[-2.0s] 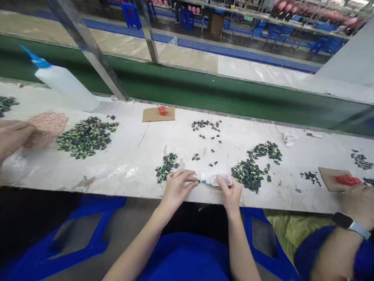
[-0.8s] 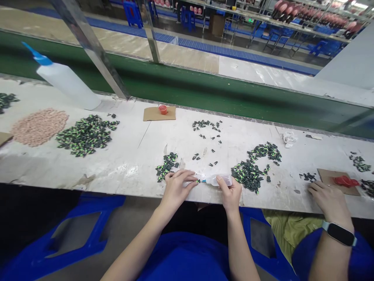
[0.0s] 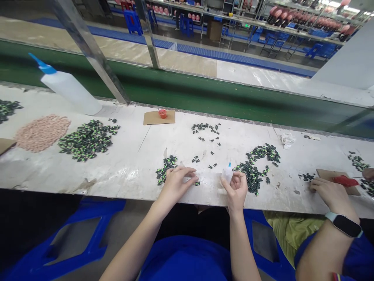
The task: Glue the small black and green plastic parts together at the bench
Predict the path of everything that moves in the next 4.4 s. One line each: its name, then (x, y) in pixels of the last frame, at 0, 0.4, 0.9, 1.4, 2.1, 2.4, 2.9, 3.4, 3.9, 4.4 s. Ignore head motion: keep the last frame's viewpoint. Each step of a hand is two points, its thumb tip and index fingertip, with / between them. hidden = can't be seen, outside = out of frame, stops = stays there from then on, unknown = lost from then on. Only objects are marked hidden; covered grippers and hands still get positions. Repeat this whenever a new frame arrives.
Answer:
black and green plastic part: (197, 183) (197, 183) (197, 183) (200, 182) (205, 186) (208, 189) (214, 195) (212, 192) (215, 195) (212, 194)
small black plastic piece: (194, 160) (194, 160) (207, 183) (203, 183) (207, 186) (210, 189) (216, 195) stops
left hand: (197, 176)/(196, 172) (194, 162)/(196, 166) (199, 183)/(201, 180) (197, 183)/(200, 182) (203, 187)/(205, 186) (206, 192)/(208, 190) (211, 197)/(214, 196) (205, 190)/(214, 192) (204, 194)/(217, 196) (207, 191)/(213, 194)
right hand: (223, 177)/(231, 175) (220, 177)/(236, 172) (208, 184)/(206, 183) (204, 185)/(203, 182) (207, 189)/(208, 188) (209, 193)/(210, 187) (216, 194)/(224, 191) (211, 194)/(213, 190) (211, 196)/(217, 187) (212, 195)/(214, 184)

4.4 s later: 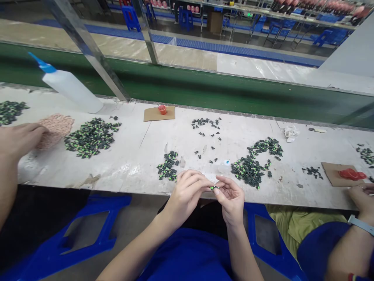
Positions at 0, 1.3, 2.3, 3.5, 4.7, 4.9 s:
small glue bottle with blue tip: (225, 167) (225, 167) (230, 175) (221, 175) (227, 168) (224, 168)
left hand: (207, 185)/(214, 187) (184, 160)/(179, 160) (199, 178)/(201, 174) (198, 177)/(201, 169) (196, 158)/(198, 157) (196, 152)/(199, 152)
right hand: (213, 189)/(215, 177) (244, 169)/(245, 164) (232, 170)/(231, 177) (221, 169)/(222, 178) (222, 170)/(234, 169) (217, 170)/(233, 163)

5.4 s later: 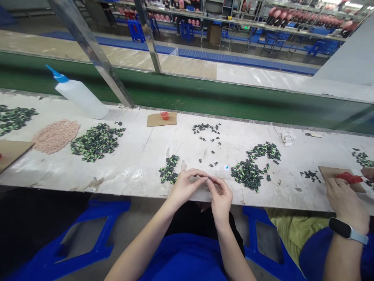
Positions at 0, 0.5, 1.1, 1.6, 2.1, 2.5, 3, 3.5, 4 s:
small glue bottle with blue tip: (224, 172) (224, 172) (224, 172) (224, 172) (224, 172) (224, 172) (224, 172) (224, 170) (233, 179)
black and green plastic part: (202, 180) (202, 180) (206, 183) (208, 186) (210, 188) (212, 190) (232, 182) hidden hidden
small black plastic piece: (208, 178) (210, 180) (207, 183) (209, 186) (211, 188) (214, 190) (233, 182) hidden hidden
left hand: (207, 178)/(209, 178) (199, 179)/(203, 180) (202, 182)/(207, 184) (207, 188)/(209, 188) (208, 191)/(210, 191) (209, 191)/(213, 188) (189, 176)/(191, 171) (174, 157)/(179, 159) (199, 180)/(202, 179)
right hand: (208, 180)/(208, 178) (210, 182)/(208, 180) (207, 186)/(205, 183) (209, 189)/(208, 187) (209, 192)/(211, 182) (212, 192)/(215, 181) (232, 185)/(233, 180) (220, 174)/(225, 170) (231, 179)/(231, 175)

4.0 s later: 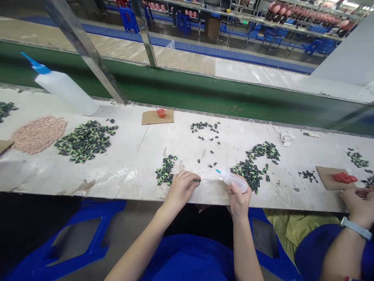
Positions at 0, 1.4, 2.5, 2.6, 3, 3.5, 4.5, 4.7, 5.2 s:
small glue bottle with blue tip: (234, 181) (219, 183) (231, 171) (227, 169) (227, 178) stops
black and green plastic part: (199, 180) (198, 181) (198, 180) (198, 180) (198, 180) (198, 180) (200, 182) (201, 183) (205, 185)
small black plastic piece: (199, 161) (199, 161) (199, 161) (199, 160) (199, 164) (207, 180) (202, 181) (203, 182) (207, 184)
left hand: (198, 181)/(201, 181) (196, 178)/(196, 178) (197, 166)/(199, 166) (197, 161)/(200, 161) (197, 163)/(200, 165) (205, 179)/(209, 180) (195, 181)/(200, 182) (197, 182)/(201, 183) (202, 186)/(204, 184)
right hand: (230, 181)/(231, 177) (216, 178)/(219, 188) (225, 175)/(235, 174) (222, 173)/(234, 173) (221, 183)/(241, 179) (207, 180)/(206, 177) (203, 183)/(201, 181) (203, 184)/(202, 183) (206, 188)/(206, 185)

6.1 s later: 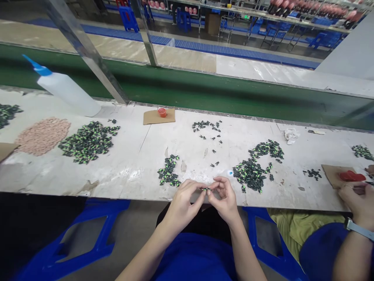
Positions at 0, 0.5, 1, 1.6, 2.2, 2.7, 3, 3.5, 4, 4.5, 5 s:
small glue bottle with blue tip: (228, 176) (228, 176) (228, 176) (237, 180) (227, 179) (220, 179) (220, 179) (220, 179) (221, 179) (225, 176) (223, 178)
black and green plastic part: hidden hidden hidden (185, 183) (201, 182) stops
left hand: (204, 192)/(209, 190) (201, 191)/(210, 192) (174, 183)/(180, 184) (182, 182)/(188, 182) (198, 182)/(201, 181) (199, 182)/(201, 181) (199, 181)/(201, 182) (198, 181)/(201, 182) (198, 181)/(201, 182) (202, 171)/(204, 168) (209, 166)/(211, 167)
right hand: (207, 191)/(212, 180) (208, 194)/(212, 181) (241, 181)/(252, 169) (227, 182)/(237, 178) (230, 175)/(228, 179) (223, 175)/(223, 183) (222, 174)/(223, 182) (222, 174)/(223, 182) (223, 174)/(224, 184) (220, 181)/(232, 177) (221, 190)/(233, 185)

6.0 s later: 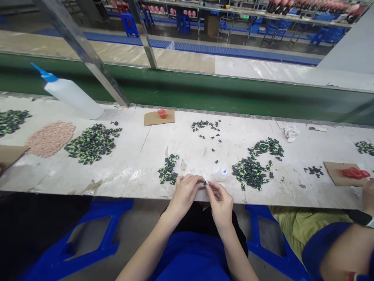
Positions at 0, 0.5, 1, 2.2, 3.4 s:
black and green plastic part: (205, 183) (207, 187) (207, 193) hidden hidden
small black plastic piece: (207, 183) (209, 187) (209, 192) hidden hidden
left hand: (199, 181)/(204, 182) (202, 186)/(209, 188) (205, 195)/(209, 193) (170, 167)/(173, 166) (198, 185)/(202, 176)
right hand: (207, 186)/(206, 183) (208, 191)/(209, 186) (208, 197)/(215, 191) (240, 179)/(248, 169) (227, 175)/(226, 183)

